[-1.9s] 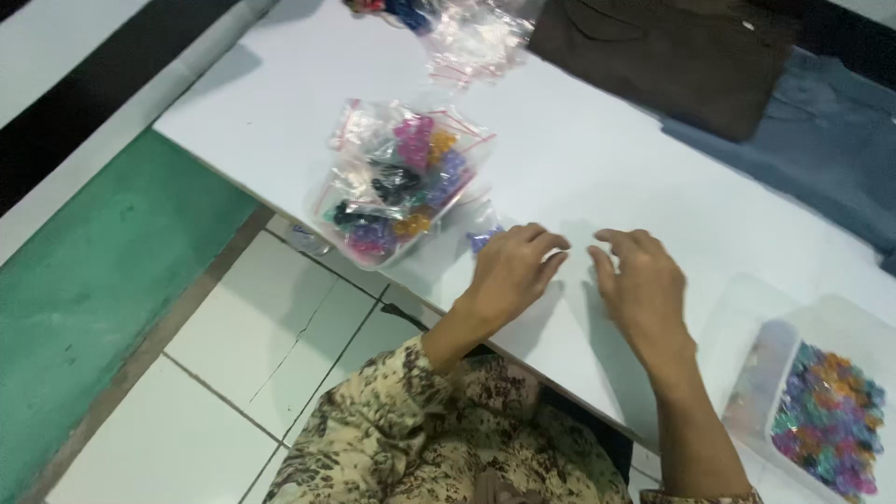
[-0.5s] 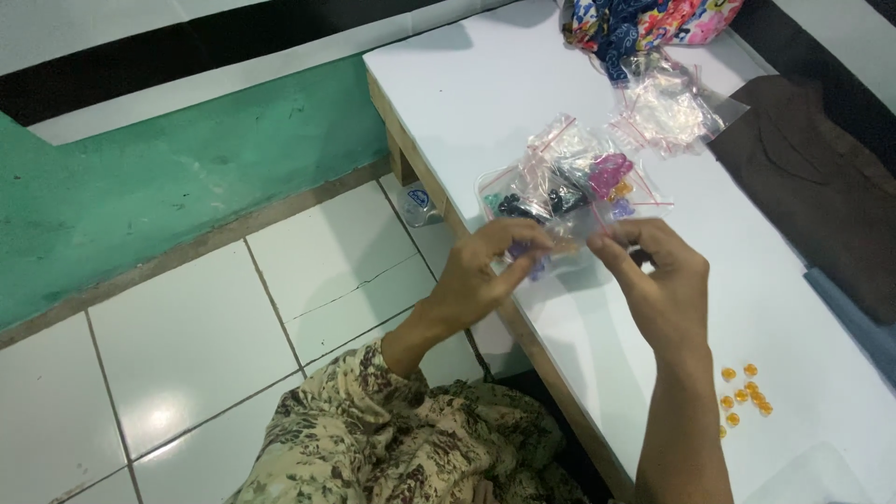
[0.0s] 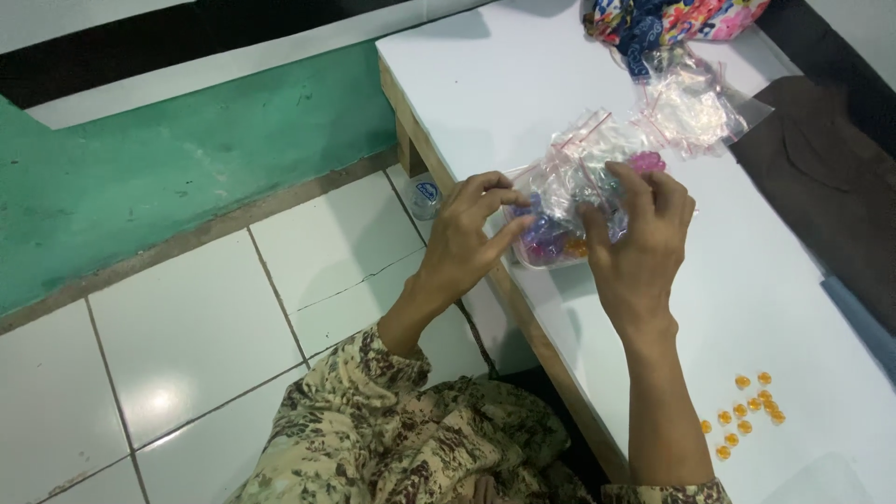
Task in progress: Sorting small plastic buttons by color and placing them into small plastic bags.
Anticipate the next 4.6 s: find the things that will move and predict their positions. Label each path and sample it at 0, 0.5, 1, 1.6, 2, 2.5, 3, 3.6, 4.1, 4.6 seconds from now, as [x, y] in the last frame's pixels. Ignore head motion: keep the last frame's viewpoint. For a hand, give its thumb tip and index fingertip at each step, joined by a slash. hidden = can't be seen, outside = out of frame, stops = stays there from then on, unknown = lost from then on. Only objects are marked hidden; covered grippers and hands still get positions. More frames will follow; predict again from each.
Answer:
zip bag of purple buttons: [543, 218] [539, 215] [548, 186] stops
clear tub of bagged buttons: [581, 203] [581, 203] [574, 201] [589, 197] [590, 169] [583, 162] stops
small clear zip bag: hidden hidden hidden hidden hidden hidden hidden [766, 119] [858, 141] [760, 335]
small clear zip bag: hidden hidden hidden hidden hidden hidden hidden [789, 103] outside [767, 376]
left hand: [529, 219]/[527, 202] [540, 229]/[535, 212] [558, 252]/[541, 189] [561, 270]/[530, 160] [575, 234]/[536, 135] [700, 242]/[738, 212] [702, 173]/[722, 136] [708, 165]/[702, 118] [722, 186]/[753, 123] [707, 256]/[782, 224]
right hand: [589, 201]/[615, 165] [555, 182]/[584, 146] [564, 185]/[596, 136] [713, 178]/[733, 151] [707, 184]/[711, 180] [711, 194]/[722, 175] [740, 153]/[740, 142] [765, 134]/[735, 139] [895, 165]/[849, 156] [813, 363]/[778, 345]

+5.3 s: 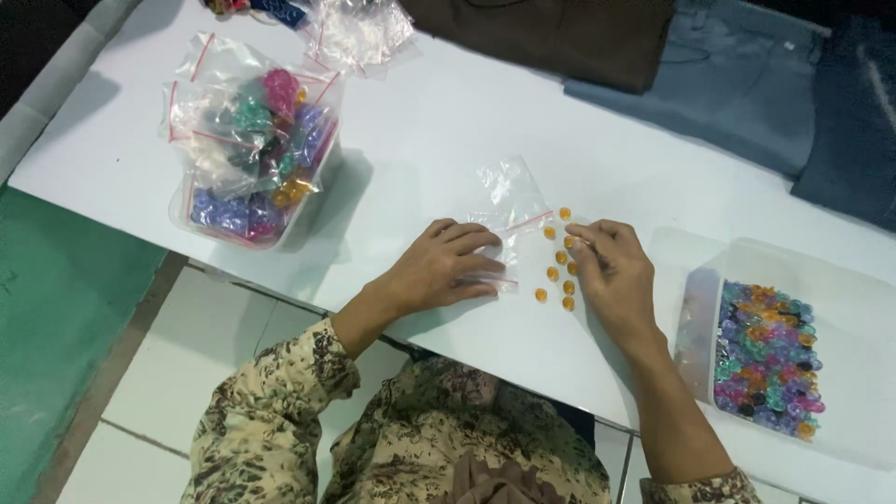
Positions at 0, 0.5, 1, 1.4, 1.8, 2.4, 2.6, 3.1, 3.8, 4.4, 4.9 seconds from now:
small clear zip bag: [490, 263] [567, 241] [573, 246] [581, 236] [565, 251] [572, 245] [573, 248] [570, 250] [551, 207] [549, 217] [551, 219]
orange button: [564, 214] [564, 214] [564, 214] [564, 214] [564, 214] [564, 214] [564, 214] [564, 214] [574, 231] hidden hidden
left hand: [494, 294]/[499, 269] [581, 235]/[567, 233] [573, 231]/[564, 237] [574, 236]/[576, 224] [571, 247]/[560, 234] [569, 241]/[557, 230] [569, 253]/[566, 230] [571, 286]/[597, 237] [556, 242]/[579, 185] [554, 256]/[578, 196] [560, 259]/[582, 201]
right hand: [580, 244]/[570, 227] [582, 248]/[592, 222] [580, 240]/[583, 233] [599, 241]/[600, 241] [571, 252]/[574, 248] [566, 254]/[579, 231] [575, 253]/[577, 238] [567, 263]/[563, 256] [589, 239]/[587, 231] [574, 235]/[579, 229] [603, 213]/[604, 199]

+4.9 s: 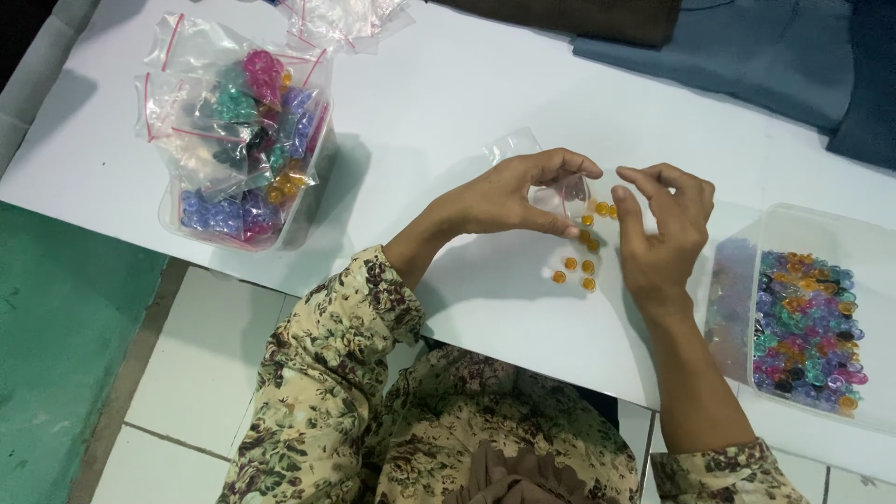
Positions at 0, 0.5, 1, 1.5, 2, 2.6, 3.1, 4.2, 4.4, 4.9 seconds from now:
orange button: [602, 209] [602, 209] [602, 209] [602, 209] [602, 209] [602, 209] [618, 192] hidden hidden hidden
orange button: [612, 211] [612, 211] [612, 211] [612, 211] [625, 182] hidden hidden hidden hidden hidden
right hand: [620, 185]/[621, 170] [591, 200]/[589, 200] [597, 193]/[599, 176] [612, 213]/[612, 193] [617, 187]/[624, 167] [616, 197]/[620, 175] [608, 197]/[613, 182] [594, 206]/[595, 203] [610, 181]/[614, 177] [616, 184]/[618, 170]

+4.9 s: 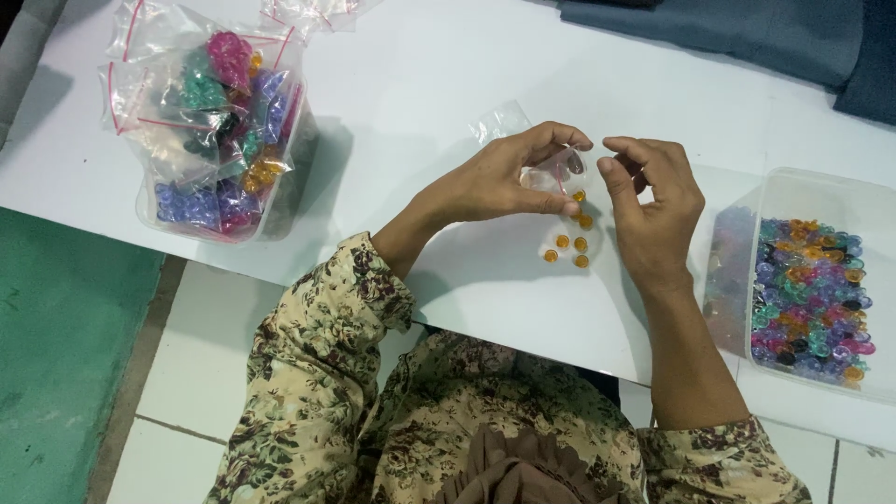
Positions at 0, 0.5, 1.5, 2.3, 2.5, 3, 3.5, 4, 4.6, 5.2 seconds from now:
orange button: [563, 241] [563, 241] [563, 241] [563, 241] [563, 241] [563, 241] [563, 241] [575, 215] [594, 177] hidden
orange button: [581, 244] [581, 244] [581, 244] [581, 244] [581, 244] [581, 244] [581, 244] [589, 218] [601, 181] hidden
orange button: [585, 221] [585, 221] [585, 221] [585, 221] [585, 221] [593, 190] hidden hidden hidden hidden
left hand: [572, 215]/[585, 146] [572, 212]/[587, 143] [567, 211]/[581, 144] [574, 216]/[589, 160] [574, 216]/[587, 157] [574, 218]/[587, 157] [572, 210]/[587, 151] [569, 196]/[581, 139] [573, 215]/[587, 157] [568, 198]/[584, 138]
right hand: [607, 155]/[609, 139] [580, 193]/[590, 186] [573, 212]/[579, 192] [593, 175]/[596, 157] [612, 173]/[604, 165] [597, 194]/[591, 188] [604, 177]/[601, 165] [570, 248]/[553, 240] [591, 184]/[596, 162] [593, 186]/[591, 174]

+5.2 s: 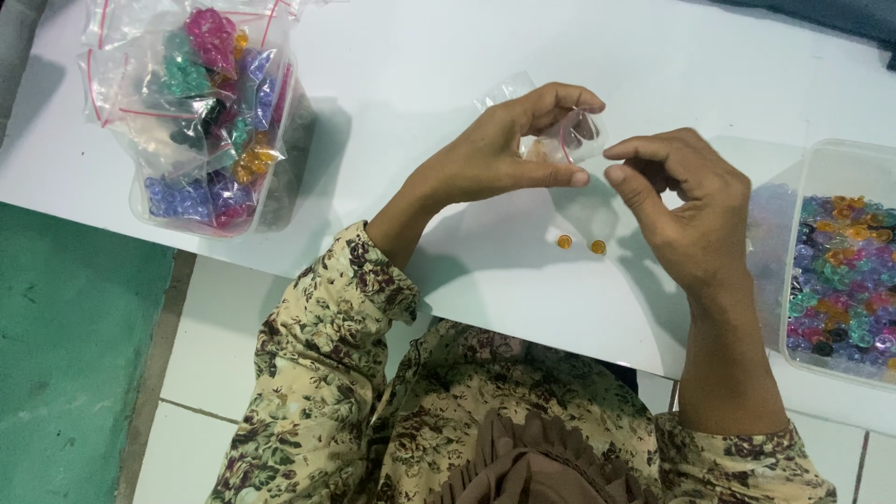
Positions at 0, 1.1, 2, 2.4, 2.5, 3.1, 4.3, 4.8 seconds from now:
small clear zip bag: [566, 141] [563, 146] [568, 169] [562, 158] [561, 161] [600, 137] [614, 152] [608, 148]
orange button: [564, 241] [626, 156] hidden hidden hidden hidden hidden hidden
left hand: [583, 183]/[601, 114] [585, 188]/[602, 120] [590, 165]/[624, 126] [557, 96]/[620, 97] [562, 104]/[627, 106] [586, 176]/[595, 150] [591, 182]/[580, 174] [585, 156]/[582, 163]
right hand: [611, 167]/[609, 154] [617, 161]/[623, 144] [667, 137]/[664, 121] [578, 168]/[584, 149] [566, 178]/[571, 161] [601, 141]/[599, 145] [594, 147]/[596, 153] [604, 145]/[598, 155]

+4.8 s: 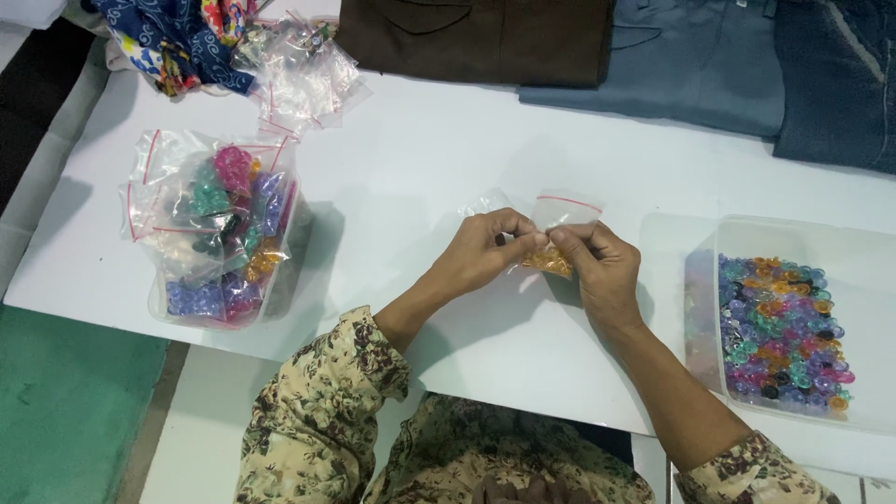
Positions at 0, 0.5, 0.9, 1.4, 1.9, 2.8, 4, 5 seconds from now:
small clear zip bag: [559, 234] [561, 223] [562, 224] [565, 234] [576, 236] [550, 244] [468, 277] [200, 292]
left hand: [541, 241]/[540, 246] [537, 229]/[537, 232] [546, 235]/[543, 230] [549, 244]/[543, 249] [559, 251]/[555, 245] [538, 234]/[539, 234] [442, 289]/[444, 290] [167, 290]/[156, 294]
right hand: [555, 231]/[552, 239] [540, 241]/[549, 237] [563, 224]/[558, 236] [555, 230]/[550, 234] [574, 221]/[577, 236] [523, 252]/[533, 254] [502, 285]/[498, 258] [225, 301]/[221, 261]

